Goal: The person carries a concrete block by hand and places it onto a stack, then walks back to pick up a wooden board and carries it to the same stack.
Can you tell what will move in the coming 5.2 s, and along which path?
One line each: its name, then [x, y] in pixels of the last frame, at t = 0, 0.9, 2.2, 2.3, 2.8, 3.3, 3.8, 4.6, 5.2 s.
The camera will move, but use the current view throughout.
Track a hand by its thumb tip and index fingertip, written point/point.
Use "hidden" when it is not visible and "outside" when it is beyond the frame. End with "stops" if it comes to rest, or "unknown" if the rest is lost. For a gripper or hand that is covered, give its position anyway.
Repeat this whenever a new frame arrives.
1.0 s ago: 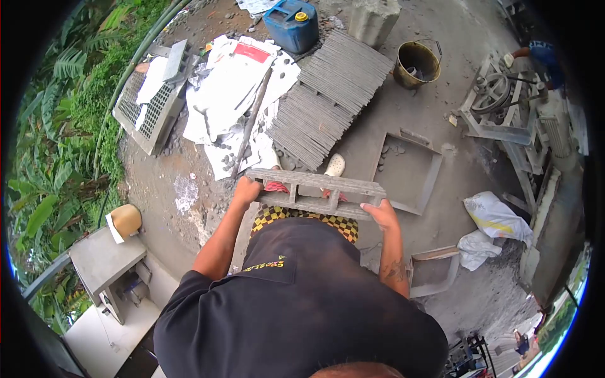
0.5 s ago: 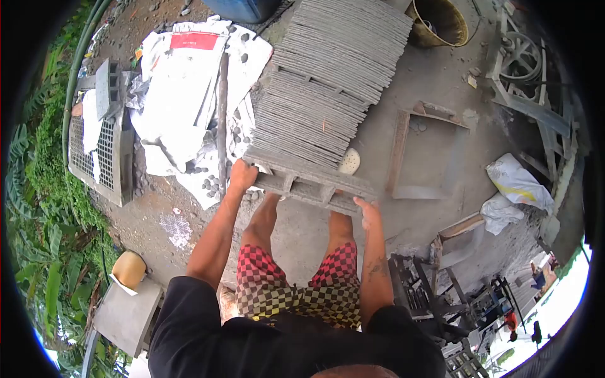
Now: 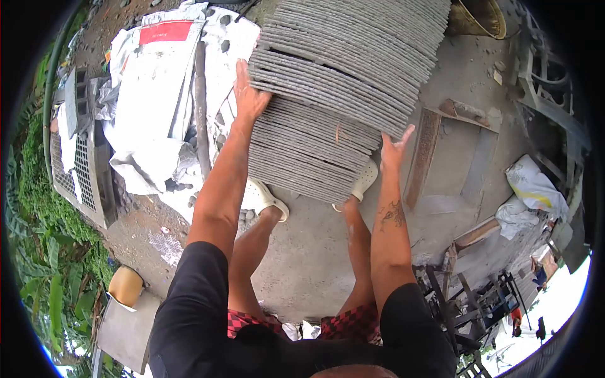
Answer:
grey hollow concrete block: [329, 96] [342, 83] [342, 83] [342, 83] [342, 83] hidden hidden hidden hidden
left hand: [270, 78]/[243, 59] [328, 33]/[320, 5] [378, 346]/[381, 313] outside/[529, 360] [502, 304]/[496, 296] [497, 282]/[496, 278] [542, 258]/[541, 255] [539, 284]/[539, 281] [519, 281]/[519, 278]
right hand: [384, 132]/[411, 123] [358, 67]/[384, 50] [398, 352]/[399, 345] [391, 354]/[393, 347] [399, 343]/[395, 337] [489, 322]/[488, 316] [487, 310]/[484, 308] [500, 304]/[499, 302] [493, 311]/[492, 309]

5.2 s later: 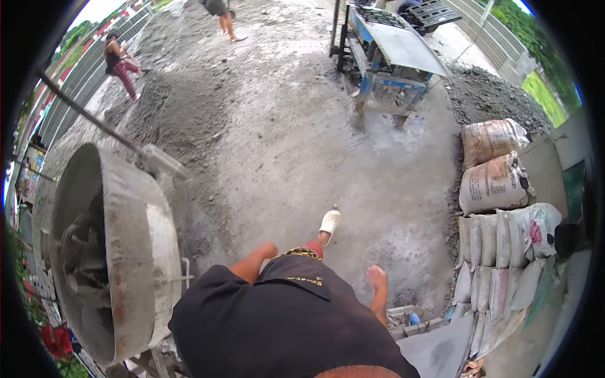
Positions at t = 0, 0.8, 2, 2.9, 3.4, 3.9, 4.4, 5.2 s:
left hand: [277, 254]/[274, 253] [393, 133]/[391, 132] [455, 88]/[454, 89] [458, 41]/[458, 42] [451, 28]/[450, 28] [441, 16]/[441, 17] [430, 20]/[430, 20] [447, 19]/[447, 19]
right hand: [373, 269]/[371, 267] [431, 228]/[430, 228] [481, 144]/[480, 146] [481, 85]/[480, 87] [471, 52]/[471, 54] [462, 46]/[462, 48] [459, 49]/[459, 50] [461, 39]/[461, 40]

